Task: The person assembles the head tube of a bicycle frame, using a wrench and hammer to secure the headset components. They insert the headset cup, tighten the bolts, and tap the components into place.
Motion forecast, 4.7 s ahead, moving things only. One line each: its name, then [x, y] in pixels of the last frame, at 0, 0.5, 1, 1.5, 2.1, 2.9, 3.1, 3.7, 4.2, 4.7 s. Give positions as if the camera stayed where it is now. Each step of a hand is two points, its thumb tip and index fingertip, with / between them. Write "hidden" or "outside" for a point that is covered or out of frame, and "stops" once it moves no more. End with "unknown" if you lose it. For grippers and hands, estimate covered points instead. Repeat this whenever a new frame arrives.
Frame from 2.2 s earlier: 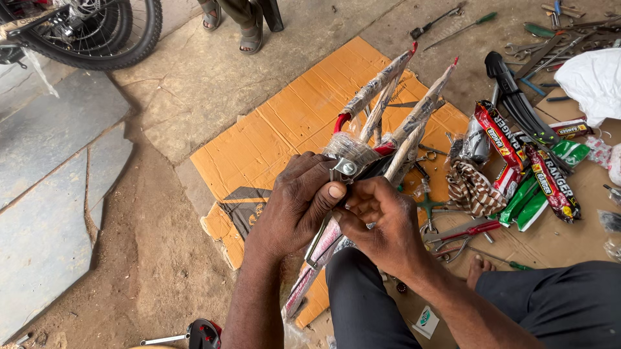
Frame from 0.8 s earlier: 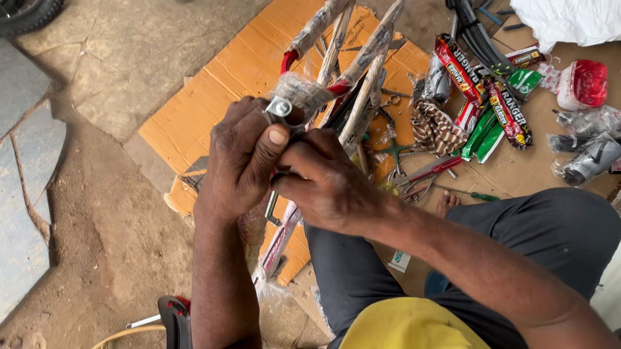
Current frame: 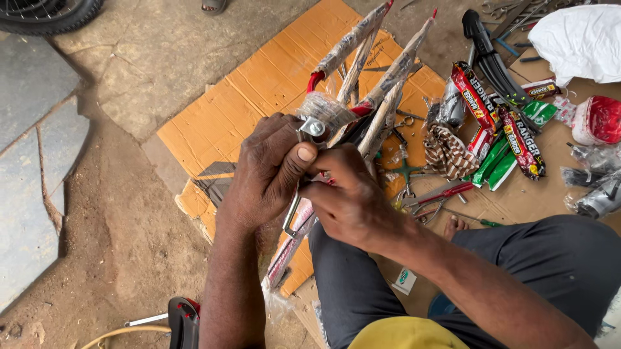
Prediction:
large flat open-ended wrench: [432, 194] [432, 194] [432, 194] [432, 194] [432, 194] [432, 194] [432, 194] [432, 194] [451, 189] [442, 187]
three-armed metal bracket: [305, 160] [306, 164] [304, 168] [301, 167] [310, 158] [312, 153] [313, 152] [363, 119] [393, 143] [406, 103]
left hand: [314, 145]/[299, 157] [314, 152]/[305, 155] [311, 158]/[303, 162] [309, 159]/[302, 162] [314, 152]/[309, 150] [315, 150]/[307, 153] [318, 144]/[310, 148] [366, 105]/[356, 105] [397, 141]/[376, 131] [419, 90]/[391, 104]
right hand: [312, 197]/[307, 193] [312, 183]/[323, 165] [317, 178]/[322, 166] [308, 190]/[315, 154] [317, 186]/[320, 167] [324, 169]/[326, 161] [315, 175]/[323, 160] [358, 171]/[358, 167] [436, 194]/[429, 187] [428, 199]/[414, 184]

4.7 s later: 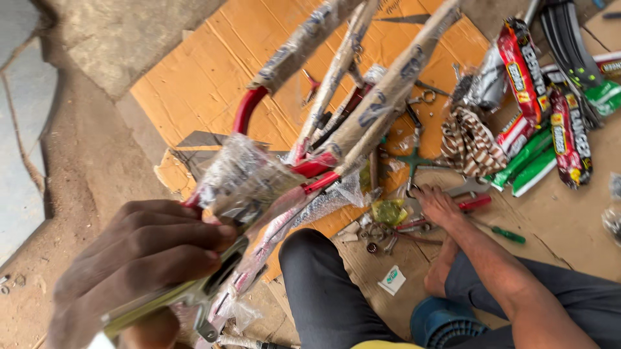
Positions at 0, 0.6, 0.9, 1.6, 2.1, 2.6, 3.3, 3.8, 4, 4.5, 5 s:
large flat open-ended wrench: [448, 193] [425, 172] [401, 205] [366, 229] [240, 316] [208, 297] [252, 277] [215, 299] [232, 276] [256, 297] outside
three-armed metal bracket: [204, 286] [194, 268] [185, 266] [178, 263] [168, 272] [169, 279] [159, 288] [164, 290] [168, 294] [174, 280] [182, 269]
left hand: [205, 288]/[211, 252] [142, 298]/[193, 243] [98, 335]/[165, 257] [82, 339]/[130, 287] outside/[120, 293] outside/[129, 294] outside/[127, 306] outside/[122, 321] outside/[129, 317] outside/[140, 299] outside/[144, 295]
right hand: [427, 206]/[414, 186] [420, 175]/[425, 172] [413, 202]/[398, 199] [365, 246]/[384, 215] [274, 304]/[264, 311] [237, 277]/[236, 281] [282, 263]/[290, 264] [245, 275]/[245, 275] [263, 253]/[294, 220] [282, 274]/[287, 278] [226, 320]/[210, 334]

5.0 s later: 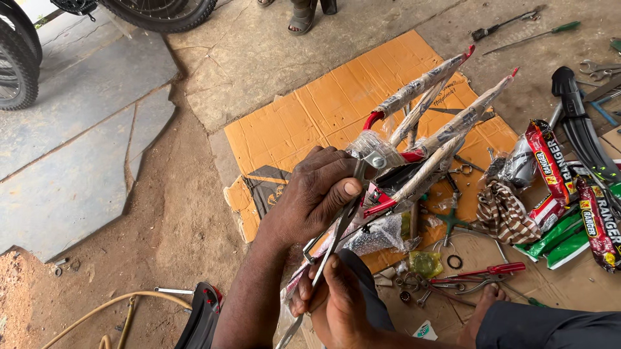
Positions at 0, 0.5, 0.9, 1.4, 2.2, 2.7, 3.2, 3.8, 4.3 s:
large flat open-ended wrench: [325, 257] [417, 173] [400, 205] [331, 249] [347, 216] [357, 207] [372, 207] [401, 282] [382, 259]
three-armed metal bracket: [359, 184] [355, 189] [356, 187] [359, 185] [342, 199] [359, 211] [412, 227] [436, 213] [436, 213]
left hand: [358, 186]/[359, 178] [363, 183]/[362, 179] [360, 182]/[357, 180] [363, 184]/[365, 177] [340, 183]/[355, 183] [367, 172]/[367, 183] [398, 186]/[391, 186] [388, 292]/[365, 281] [378, 294]/[366, 272]
right hand: [339, 260]/[318, 274] [409, 185]/[438, 172] [407, 216]/[408, 208] [341, 258]/[326, 268] [359, 226]/[349, 236] [366, 221]/[353, 228] [385, 216]/[379, 207] [406, 275]/[392, 287] [437, 251]/[440, 225]

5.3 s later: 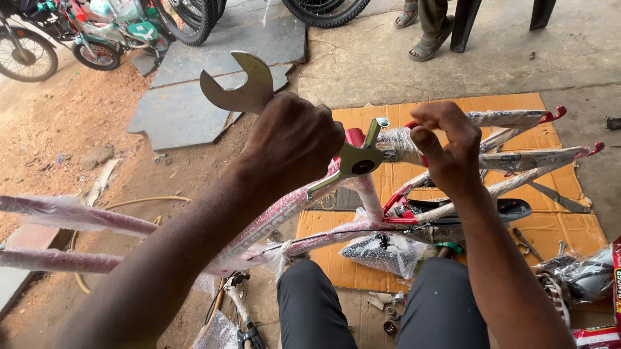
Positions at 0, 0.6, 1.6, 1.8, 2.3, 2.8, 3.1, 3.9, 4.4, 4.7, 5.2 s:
large flat open-ended wrench: [277, 107] [266, 143] [265, 151] [268, 154] [286, 160] [282, 158] [282, 158] [271, 158] [274, 164] [269, 162] [271, 171]
wooden-handled hammer: [418, 233] [418, 233] [418, 233] [418, 233] [418, 233] [418, 233] [418, 233] hidden hidden hidden [437, 257]
three-armed metal bracket: [361, 155] [342, 164] [341, 162] [345, 158] [363, 162] [358, 161] [359, 161] [348, 153] stops
left hand: [316, 147]/[304, 149] [324, 161]/[305, 156] [324, 161]/[305, 156] [324, 161]/[298, 160] [318, 164]/[282, 168] [320, 161]/[285, 165] [319, 162]/[285, 167] [305, 152]/[275, 162] [302, 159]/[277, 158] [301, 161]/[274, 168] [306, 178]/[277, 172]
right hand: [407, 128]/[407, 116] [335, 134]/[345, 139] [318, 144]/[329, 142] [344, 144]/[355, 126] [338, 202]/[332, 173] [334, 195]/[337, 169] [334, 196]/[337, 167] [400, 124]/[411, 136] [407, 119]/[416, 133] [456, 151]/[459, 150] [431, 259]/[435, 262]

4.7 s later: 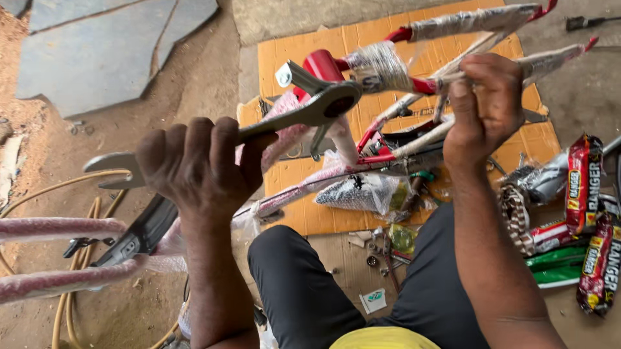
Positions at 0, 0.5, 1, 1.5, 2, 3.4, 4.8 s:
large flat open-ended wrench: [223, 138] [228, 149] [243, 144] [233, 148] [231, 148] [236, 151] [230, 143]
wooden-handled hammer: hidden [422, 200] [419, 190] [374, 223] [355, 213] [327, 229] [313, 230]
left hand: [268, 129]/[232, 143] [279, 152]/[237, 149] [281, 135]/[242, 147] [270, 135]/[236, 150] [265, 140]/[233, 155] [267, 145]/[235, 158] [265, 138]/[229, 154]
right hand: [460, 86]/[461, 84] [416, 203]/[419, 204] [405, 189]/[406, 192] [363, 241]/[364, 223] [339, 235]/[341, 216] [324, 256]/[317, 234] [315, 260]/[308, 237]

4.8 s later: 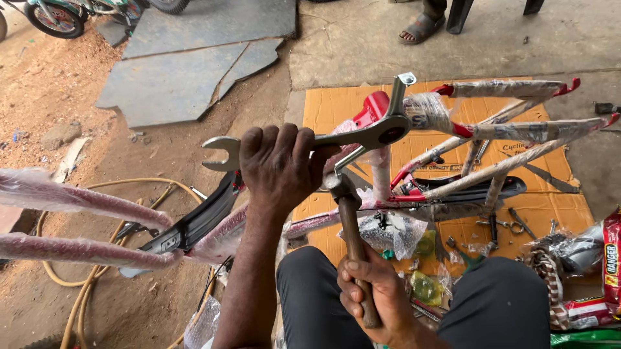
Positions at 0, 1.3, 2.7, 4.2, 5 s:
large flat open-ended wrench: [309, 142] [325, 146] [330, 159] [361, 255] [338, 258]
wooden-handled hammer: [354, 242] [377, 254] [387, 241] [423, 269] [352, 262]
red plastic-wrapped bicycle frame: [354, 150] [354, 150] [354, 150] [354, 150] [347, 169]
left hand: [338, 144]/[306, 151] [342, 153]/[311, 150] [341, 158]/[312, 162] [364, 259]/[343, 265] [345, 238]/[343, 233]
right hand: [353, 271]/[345, 251] [377, 264]/[368, 252] [378, 264]/[372, 251] [409, 285]/[410, 267] [352, 281]/[351, 246]

